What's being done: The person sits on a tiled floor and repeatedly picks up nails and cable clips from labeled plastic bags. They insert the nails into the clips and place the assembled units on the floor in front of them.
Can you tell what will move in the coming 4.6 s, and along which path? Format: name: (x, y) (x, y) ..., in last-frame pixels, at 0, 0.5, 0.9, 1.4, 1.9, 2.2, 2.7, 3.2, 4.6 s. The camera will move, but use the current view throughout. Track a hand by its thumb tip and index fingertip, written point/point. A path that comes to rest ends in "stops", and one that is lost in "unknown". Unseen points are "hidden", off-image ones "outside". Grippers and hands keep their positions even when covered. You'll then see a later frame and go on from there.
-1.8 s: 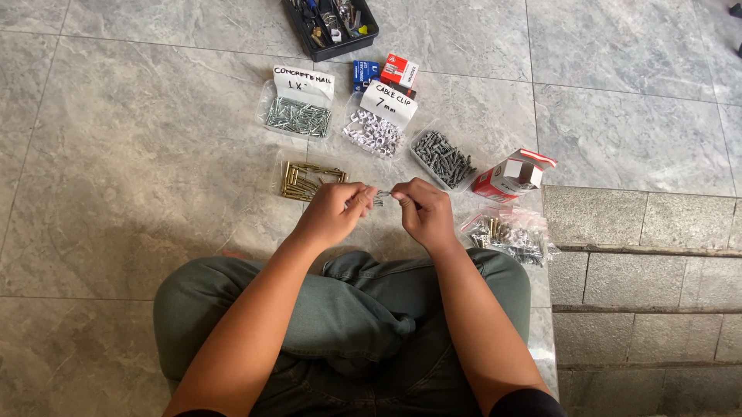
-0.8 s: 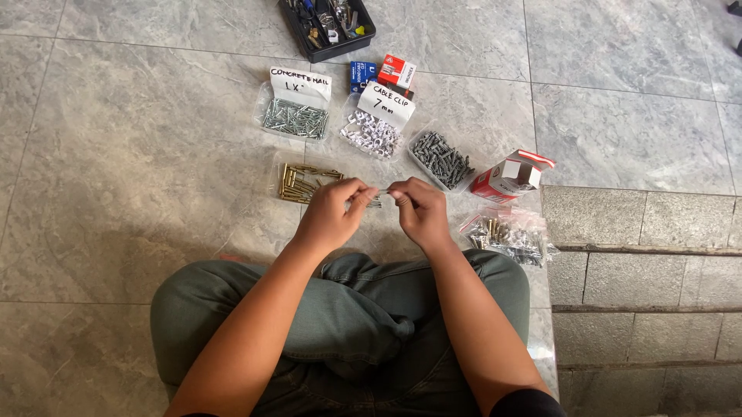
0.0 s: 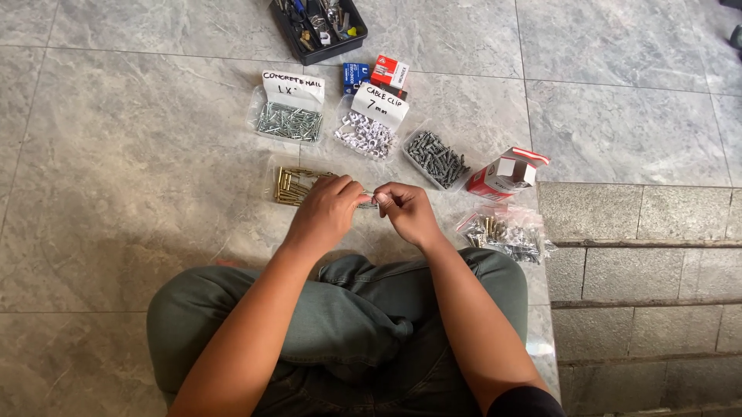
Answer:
gray plastic wall plug: (366, 197) (371, 196) (399, 197) stops
metal screw: (378, 198) (382, 195) (410, 201) stops
left hand: (366, 197)/(356, 205) (366, 197)/(367, 191) (360, 201)/(358, 192) (355, 206)/(355, 207) (356, 213)/(357, 212) (355, 216)/(357, 213) (362, 226)/(362, 218) (378, 230)/(369, 215) (369, 206)/(363, 212)
right hand: (379, 193)/(371, 202) (380, 192)/(373, 194) (409, 207)/(408, 202) (410, 208)/(418, 204) (404, 208)/(405, 200) (407, 196)/(418, 192) (444, 163)/(440, 151) (428, 163)/(430, 156) (437, 177)/(436, 176)

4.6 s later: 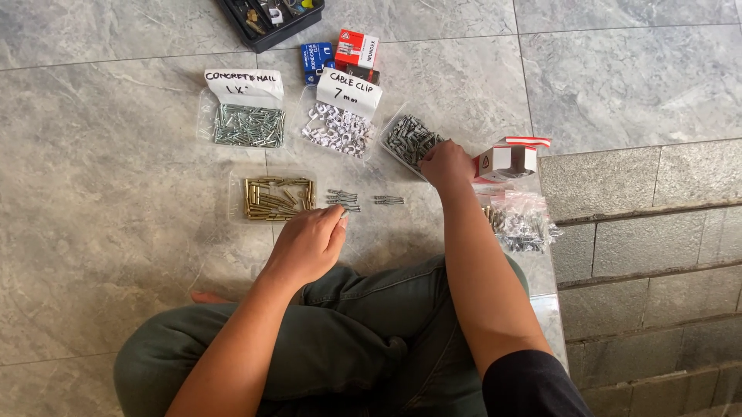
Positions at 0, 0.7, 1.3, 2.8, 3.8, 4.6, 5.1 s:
gray plastic wall plug: (343, 212) (341, 215) (342, 211) (334, 198) (334, 200) (335, 203) (335, 209)
metal screw: hidden (411, 145) (372, 207) (355, 194) (352, 196) (348, 203) (349, 206)
left hand: (342, 223)/(339, 228) (338, 229)/(329, 240) (339, 221)/(350, 217) (335, 202)/(341, 193) (328, 197)/(330, 198) (332, 205)/(340, 213) (328, 210)/(332, 216)
right hand: (424, 165)/(423, 164) (407, 147)/(404, 140) (366, 206)/(368, 206) (353, 193)/(352, 193) (350, 195)/(349, 194) (351, 194)/(345, 202) (351, 196)/(345, 207)

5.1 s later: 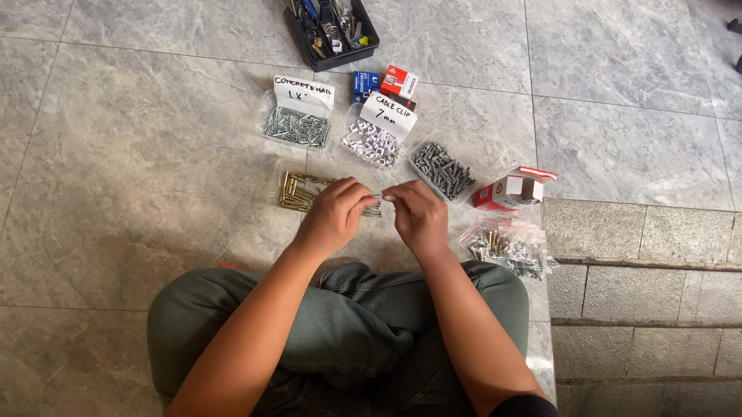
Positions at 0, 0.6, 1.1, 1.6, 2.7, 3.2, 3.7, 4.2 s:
gray plastic wall plug: (376, 197) (374, 196) (372, 198) (374, 197) (375, 200) (377, 208) (403, 219) (406, 215)
metal screw: (387, 197) (385, 197) (383, 199) (385, 199) (385, 203) (386, 210) (413, 219) (418, 215)
left hand: (371, 196)/(370, 204) (368, 197)/(362, 204) (368, 193)/(361, 209) (369, 194)/(364, 206) (375, 197)/(364, 203) (373, 206)/(364, 208) (369, 208)/(365, 198) (350, 204)/(342, 201)
right hand: (390, 189)/(385, 196) (382, 195)/(382, 198) (385, 196)/(383, 205) (386, 192)/(384, 201) (387, 201)/(382, 209) (387, 211)/(383, 220) (413, 222)/(412, 220) (416, 224)/(418, 214)

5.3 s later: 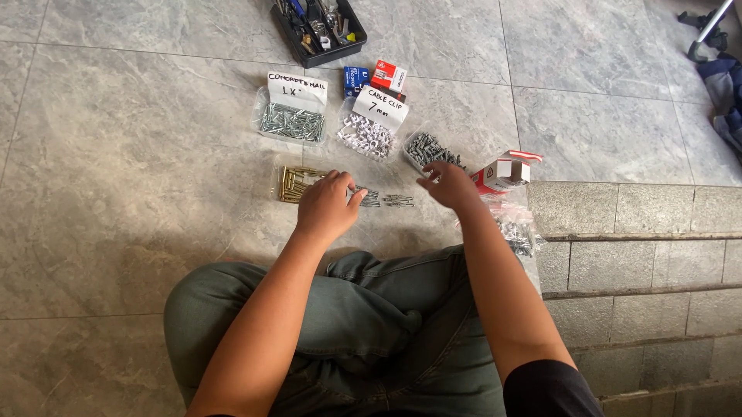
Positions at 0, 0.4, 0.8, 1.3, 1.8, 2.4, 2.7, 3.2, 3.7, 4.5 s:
left hand: (362, 195)/(351, 193) (365, 206)/(356, 204) (369, 212)/(360, 208) (371, 216)/(363, 212) (374, 173)/(366, 155) (379, 187)/(376, 189) (379, 191)/(378, 191) (385, 195)/(384, 194) stops
right hand: (420, 182)/(423, 172) (430, 157)/(424, 147) (426, 159)/(426, 154) (435, 152)/(436, 149) (401, 153)/(401, 153) (434, 162)/(432, 158) (431, 166)/(431, 166) (436, 152)/(438, 152) (425, 169)/(423, 167) (431, 157)/(431, 156)

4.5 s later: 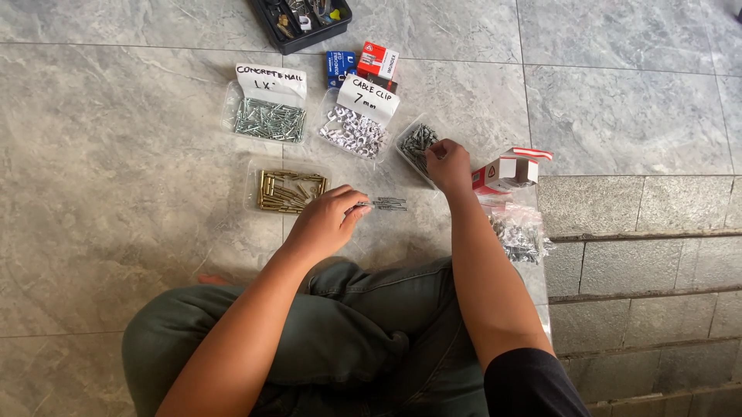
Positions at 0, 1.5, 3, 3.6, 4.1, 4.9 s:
metal screw: (430, 151) (383, 193) (374, 201) (375, 200) (370, 205) (377, 200)
left hand: (364, 210)/(367, 205) (358, 197)/(363, 189) (353, 193)/(344, 218) (358, 203)/(355, 207) (354, 196)/(352, 216) (362, 211)/(356, 207)
right hand: (428, 152)/(428, 150) (373, 194)/(374, 191) (371, 197)/(368, 197) (372, 198)/(371, 198) (371, 199)/(366, 202) (374, 197)/(372, 197)

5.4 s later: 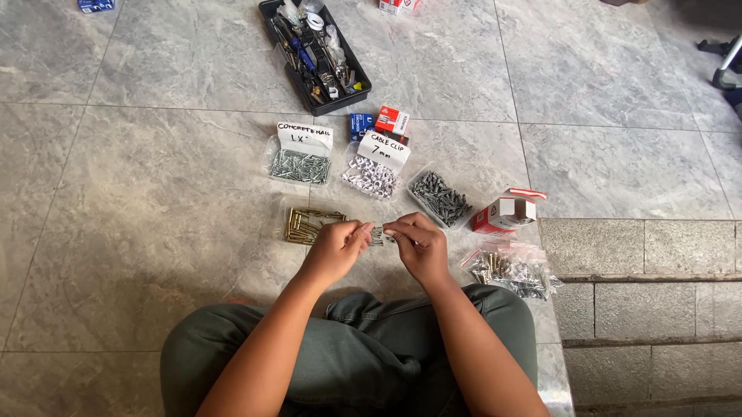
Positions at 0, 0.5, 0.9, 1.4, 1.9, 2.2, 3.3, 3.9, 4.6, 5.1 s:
gray plastic wall plug: (373, 228) (372, 229) (377, 233) (375, 233) (377, 232) (376, 233) (378, 233) (397, 238) (401, 247) (398, 245)
metal screw: (387, 229) (386, 232) (388, 234) (387, 234) (386, 233) (385, 234) (387, 234) (407, 239) (413, 249) (408, 245)
left hand: (369, 227)/(368, 245) (371, 226)/(368, 242) (375, 232)/(374, 236) (372, 230)/(370, 238) (373, 231)/(370, 240) (372, 232)/(367, 241) (372, 230)/(369, 236) (365, 234)/(362, 222) (364, 239)/(362, 225) (366, 243)/(364, 235)
right hand: (386, 226)/(383, 226) (381, 229)/(379, 229) (390, 228)/(385, 243) (391, 230)/(384, 244) (390, 229)/(384, 244) (387, 228)/(382, 241) (389, 230)/(386, 244) (407, 242)/(406, 240) (412, 246)/(426, 245) (402, 250)/(402, 233)

